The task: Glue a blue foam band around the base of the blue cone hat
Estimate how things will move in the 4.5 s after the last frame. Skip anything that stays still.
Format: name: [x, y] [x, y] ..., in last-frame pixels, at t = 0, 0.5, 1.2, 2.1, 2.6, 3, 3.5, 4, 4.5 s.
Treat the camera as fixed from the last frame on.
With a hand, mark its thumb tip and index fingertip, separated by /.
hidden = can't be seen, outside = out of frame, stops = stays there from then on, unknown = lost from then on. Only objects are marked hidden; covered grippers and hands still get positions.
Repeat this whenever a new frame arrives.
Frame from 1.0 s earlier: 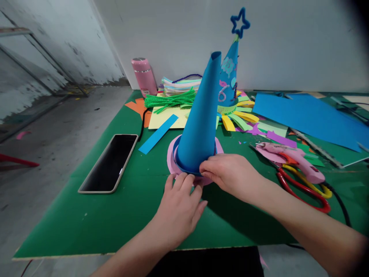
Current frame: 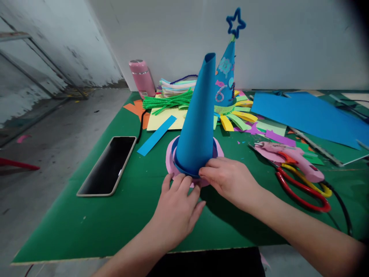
left hand: [202, 201]/[201, 188] [200, 191]/[202, 173] [197, 189]/[200, 172] [193, 189]/[199, 175] [195, 186]/[199, 176] [202, 178]/[204, 179] [203, 175]/[201, 184] stops
right hand: [204, 176]/[203, 179] [204, 174]/[201, 178] [219, 163]/[214, 165] [219, 168]/[217, 173] stops

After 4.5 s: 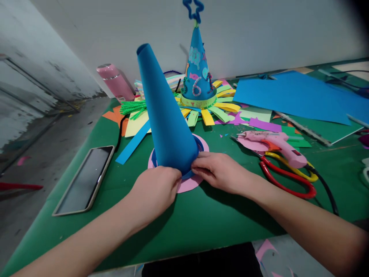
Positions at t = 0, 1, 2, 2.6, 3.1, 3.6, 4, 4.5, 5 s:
blue cone hat with band and pink brim: [172, 137] [173, 138] [175, 143] [175, 144] [175, 145] [173, 147] [173, 151] [174, 155] [177, 154]
left hand: [178, 180]/[178, 190] [178, 180]/[178, 187] [173, 196]/[179, 178] [172, 191]/[177, 174] [171, 193]/[176, 173] [150, 184]/[155, 169] [156, 199]/[162, 180] [172, 191]/[146, 140] [176, 194]/[151, 144]
right hand: [195, 171]/[194, 175] [196, 170]/[195, 176] [194, 171]/[189, 175] [197, 159]/[197, 133] [193, 167]/[193, 137] [192, 161]/[188, 135] [190, 175]/[195, 142] [193, 177]/[190, 147] [192, 184]/[189, 186]

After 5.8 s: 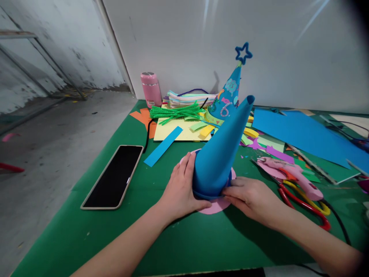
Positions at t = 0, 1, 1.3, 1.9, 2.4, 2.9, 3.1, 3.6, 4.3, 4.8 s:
blue cone hat with band and pink brim: [216, 166] [214, 166] [212, 167] [218, 174] [219, 178] [213, 183] [211, 176] [213, 177] stops
left hand: [209, 205]/[195, 152] [212, 195]/[195, 153] [201, 200]/[180, 153] [226, 263]/[214, 213] [185, 169]/[185, 157] [175, 186]/[181, 170] [167, 163]/[178, 155] [191, 151]/[206, 166] [192, 152]/[202, 171] [193, 153]/[203, 170]
right hand: [229, 198]/[221, 199] [231, 171]/[221, 159] [237, 170]/[233, 153] [227, 151]/[218, 152] [249, 160]/[237, 149] [233, 158]/[219, 149] [233, 149]/[219, 142] [233, 153]/[213, 154] [228, 154]/[213, 157] [233, 153]/[213, 152]

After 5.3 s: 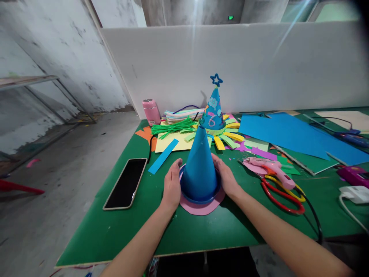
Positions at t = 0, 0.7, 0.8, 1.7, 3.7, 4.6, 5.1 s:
blue cone hat with band and pink brim: [199, 174] [192, 167] [192, 166] [194, 166] [204, 186] [188, 161] [187, 159]
left hand: [174, 164]/[182, 159] [172, 157]/[179, 155] unknown
right hand: [219, 160]/[208, 152] [212, 158]/[203, 151] [217, 165]/[209, 156] [210, 203]/[201, 195] [224, 173]/[216, 157] [213, 160]/[211, 151] [212, 164]/[209, 154]

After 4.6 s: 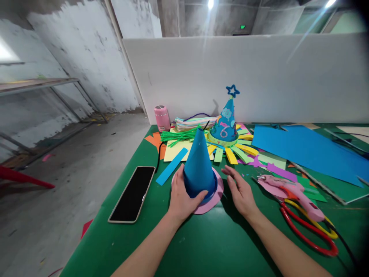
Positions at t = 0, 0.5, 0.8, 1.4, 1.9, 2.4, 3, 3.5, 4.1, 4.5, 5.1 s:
short blue foam strip: [172, 166] [172, 166] [175, 160] [172, 148] [177, 146] [179, 143] [163, 142] [169, 149] [179, 154] [170, 162] [170, 162]
left hand: [204, 189]/[182, 165] [184, 183]/[177, 167] [172, 166]/[169, 160] [170, 157]/[165, 154] [172, 153]/[169, 150] [174, 151]/[171, 147] [157, 148]/[154, 147] [161, 155]/[163, 152] [174, 156]/[177, 154] [179, 168]/[184, 164] [196, 183]/[177, 162]
right hand: [228, 177]/[225, 166] [226, 181]/[223, 169] [228, 181]/[224, 171] [227, 182]/[224, 172] [217, 193]/[221, 169] [214, 196]/[215, 171] [229, 180]/[229, 167] [225, 182]/[225, 169] [224, 182]/[223, 169] [215, 185]/[212, 167] [215, 183]/[212, 167]

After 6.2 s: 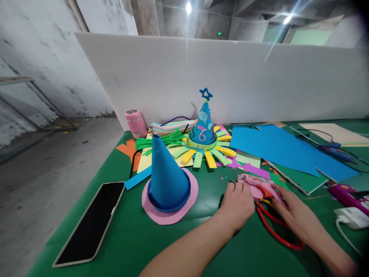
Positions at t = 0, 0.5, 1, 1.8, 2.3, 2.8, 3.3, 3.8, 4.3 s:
pink foam circle: [254, 190] [245, 197] [212, 227] [201, 213] [200, 219] [198, 218] [197, 215] [198, 217] [199, 217]
left hand: [250, 198]/[248, 193] [235, 205]/[237, 200] [194, 239]/[203, 227] [201, 209]/[200, 213] [195, 209]/[200, 214] [197, 211]/[202, 212] [197, 212]/[198, 209] [201, 215]/[200, 212] [201, 216]/[200, 217]
right hand: [272, 198]/[271, 185] [276, 195]/[275, 183] [239, 207]/[229, 198] [210, 209]/[209, 207] [211, 217]/[203, 214] [216, 219]/[201, 216] [217, 213]/[206, 201] [202, 216]/[202, 216] [209, 210]/[206, 202]

